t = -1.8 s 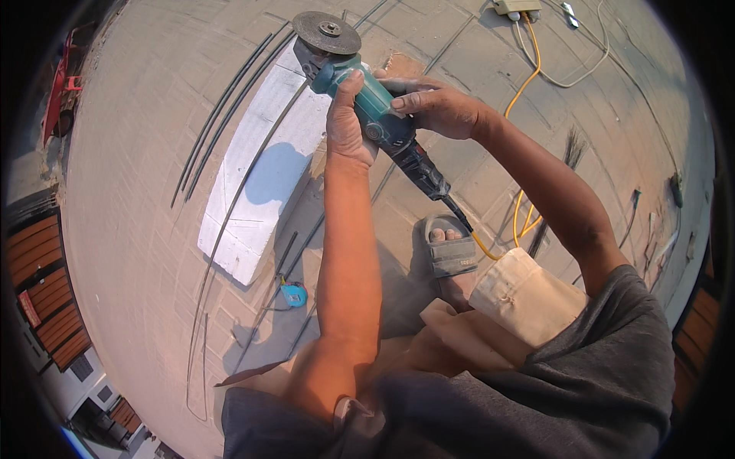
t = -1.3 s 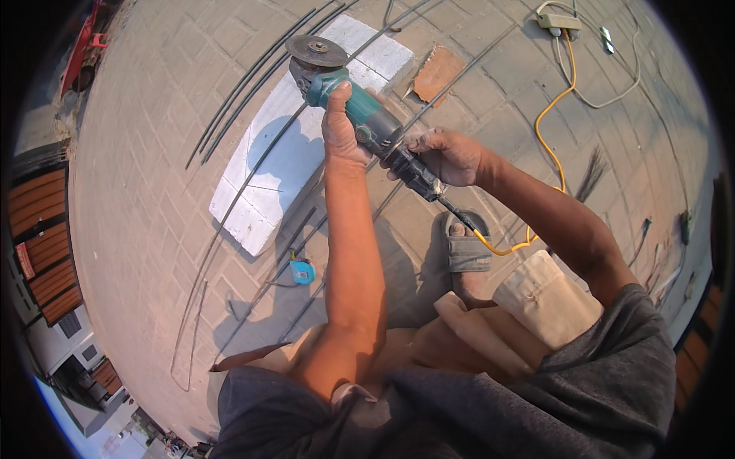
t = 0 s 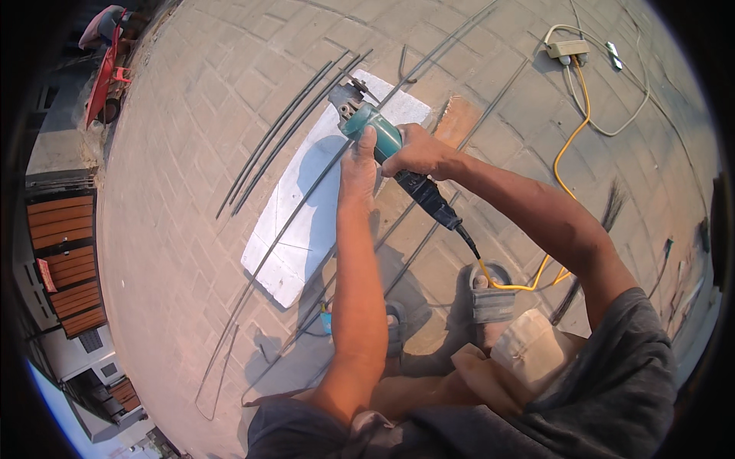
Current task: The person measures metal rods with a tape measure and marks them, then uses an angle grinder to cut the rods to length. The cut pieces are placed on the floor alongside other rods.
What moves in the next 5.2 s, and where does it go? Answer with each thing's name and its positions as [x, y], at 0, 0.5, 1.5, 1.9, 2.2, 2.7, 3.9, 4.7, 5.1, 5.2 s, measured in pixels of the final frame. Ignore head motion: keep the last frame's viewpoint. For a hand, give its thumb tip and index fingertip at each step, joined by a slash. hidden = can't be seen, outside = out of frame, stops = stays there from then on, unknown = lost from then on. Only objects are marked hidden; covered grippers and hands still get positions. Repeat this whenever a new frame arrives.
teal angle grinder: [388, 142] [395, 142] [398, 141] [399, 139] [398, 138] [392, 140] [410, 108] stops
long metal rod with hooked end: [263, 263] [271, 248] [273, 245] [274, 245] [273, 244] [276, 236] [288, 222] stops
left hand: [370, 131]/[370, 135] [330, 165]/[328, 162] [332, 163]/[330, 161] [331, 164]/[329, 162] [331, 164]/[329, 161] [328, 158]/[327, 155] [348, 138]/[346, 137] stops
right hand: [385, 172]/[389, 156] [398, 168]/[403, 153] [401, 166]/[405, 155] [400, 164]/[404, 154] [401, 164]/[405, 153] [398, 164]/[399, 151] [414, 130]/[416, 122] stops

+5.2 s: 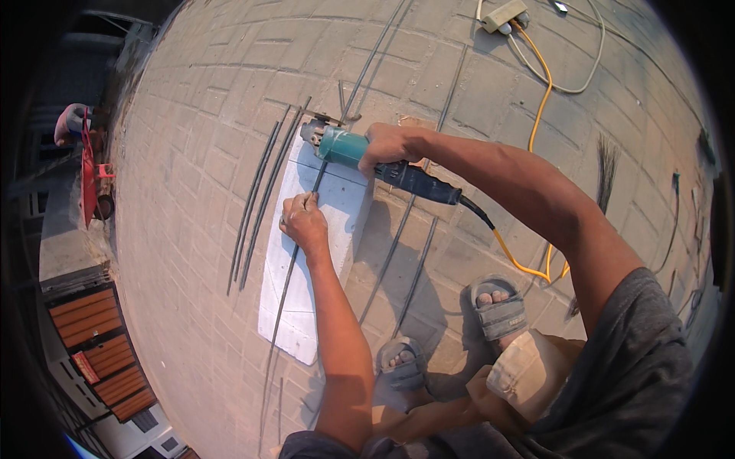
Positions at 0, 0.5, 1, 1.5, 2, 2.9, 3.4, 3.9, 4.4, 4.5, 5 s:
teal angle grinder: [361, 150] [361, 151] [360, 152] [359, 151] [359, 151] [326, 174] [391, 182] [388, 209] [387, 213] [376, 223] [305, 300]
long metal rod with hooked end: [283, 294] [284, 293] [283, 296] [285, 295] [285, 295] [304, 300] [304, 300] [287, 309] [277, 295] [279, 301] [283, 313]
left hand: [313, 196]/[311, 195] [313, 196]/[311, 195] [312, 196]/[309, 195] [313, 195]/[310, 195] [313, 196]/[310, 195] [298, 211]/[293, 206] [266, 373]/[256, 367] [269, 361]/[271, 365] [273, 320]/[272, 323] [276, 318]/[274, 320] [281, 324]/[277, 326]
right hand: [368, 175]/[372, 167] [366, 175]/[370, 168] [366, 176]/[372, 168] [366, 176]/[371, 168] [366, 175]/[370, 167] [342, 196]/[342, 178] [401, 202]/[396, 181] [408, 245]/[400, 215] [402, 249]/[392, 220] [393, 258]/[383, 230] [317, 323]/[319, 302]

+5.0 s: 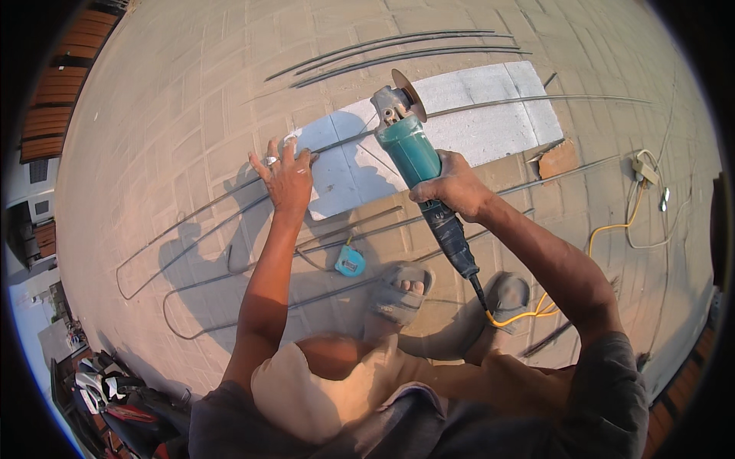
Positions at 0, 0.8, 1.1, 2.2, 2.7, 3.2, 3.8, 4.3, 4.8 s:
teal angle grinder: [418, 163] [384, 163] stops
left hand: [309, 158]/[300, 156] [295, 160]/[277, 168] [295, 160]/[276, 169] [298, 159]/[280, 171] [299, 159]/[281, 170] [298, 158]/[281, 168] stops
right hand: [416, 195]/[420, 177] [375, 189]/[386, 176] stops

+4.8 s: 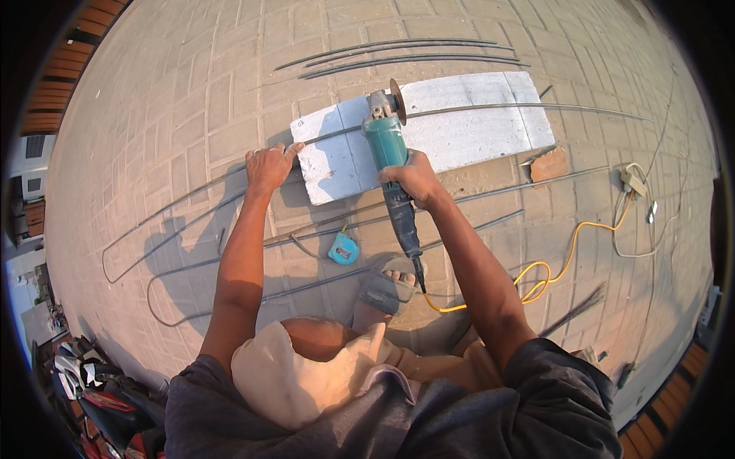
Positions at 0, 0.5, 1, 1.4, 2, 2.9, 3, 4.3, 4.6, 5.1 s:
teal angle grinder: [389, 153] [390, 156] [367, 130] [354, 145] [344, 141] [386, 134] [400, 135] [565, 231] [561, 232] [571, 235]
long metal rod with hooked end: [315, 139] [314, 139] [332, 135] [304, 155] [304, 155] [304, 155] [304, 155] [425, 116] [457, 87] [607, 21]
left hand: [300, 144]/[280, 151] [300, 144]/[279, 151] [315, 132]/[298, 131] [348, 108]/[362, 114] [325, 113]/[348, 119] [383, 114]/[386, 108] [398, 112]/[400, 107] [545, 101]/[538, 98] [571, 77]/[559, 72] [592, 27]/[567, 15]
right hand: [381, 177]/[387, 170] [381, 180]/[387, 173] [360, 155]/[370, 148] [367, 168]/[352, 136] [384, 176]/[365, 184] [387, 177]/[392, 149] [396, 177]/[400, 150] [542, 247]/[546, 244] [540, 247]/[547, 248] [690, 183]/[707, 179]

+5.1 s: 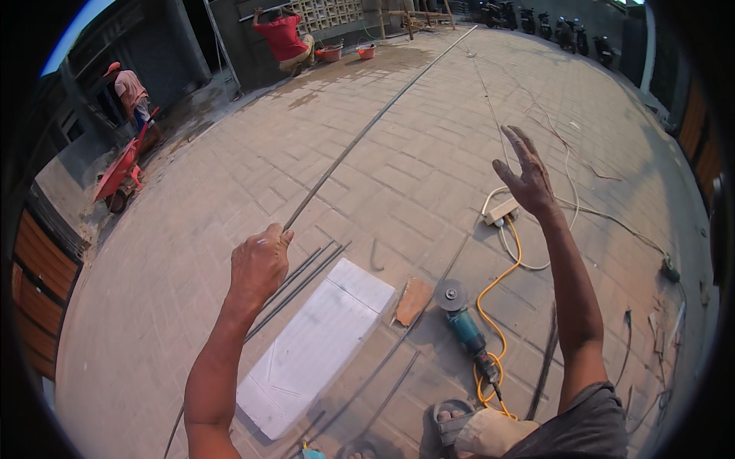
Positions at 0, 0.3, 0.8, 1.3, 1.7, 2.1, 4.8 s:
long metal rod with hooked end: [255, 262] [203, 353] [114, 393] [127, 356] [124, 335] [178, 398] [172, 425]
short straight metal rod: hidden hidden hidden hidden hidden [427, 147] [233, 307]
left hand: [291, 233]/[279, 243] [224, 351]/[216, 348] [157, 383]/[149, 379] [139, 334]/[136, 339] [141, 317]/[138, 320] [212, 356]/[204, 356] [196, 414]/[184, 418]
right hand: [492, 171]/[502, 135] [441, 64]/[440, 43] [447, 98]/[473, 90] [406, 303]/[434, 314] [370, 351]/[381, 350] [469, 124]/[457, 116] [444, 152]/[448, 146]

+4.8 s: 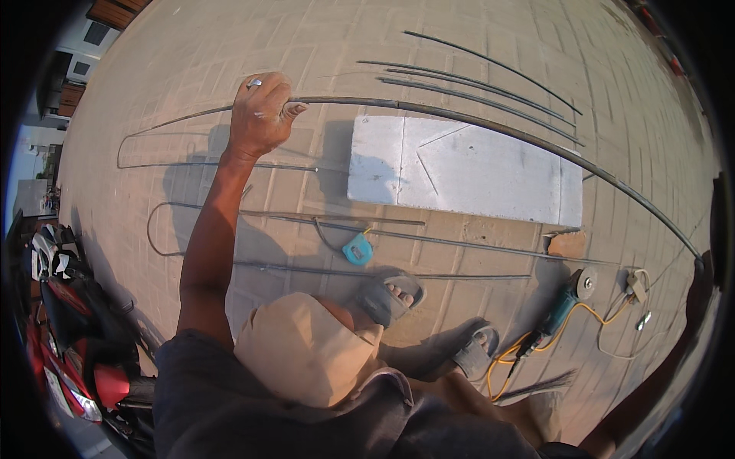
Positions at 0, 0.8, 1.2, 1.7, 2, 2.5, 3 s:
long metal rod with hooked end: [310, 100] [358, 140] [321, 101] [293, 85] [284, 80] [268, 97] [274, 97]
left hand: [313, 105]/[286, 96] [363, 145]/[346, 137] [326, 101]/[299, 102] [296, 87]/[281, 83] [288, 75]/[272, 77] [277, 91]/[267, 91] [279, 88]/[270, 90]
right hand: [699, 258]/[703, 261] [621, 240]/[626, 246] [618, 232]/[627, 244] [657, 187]/[664, 188] [672, 190]/[679, 194] [671, 220]/[678, 234] [656, 210]/[664, 223]

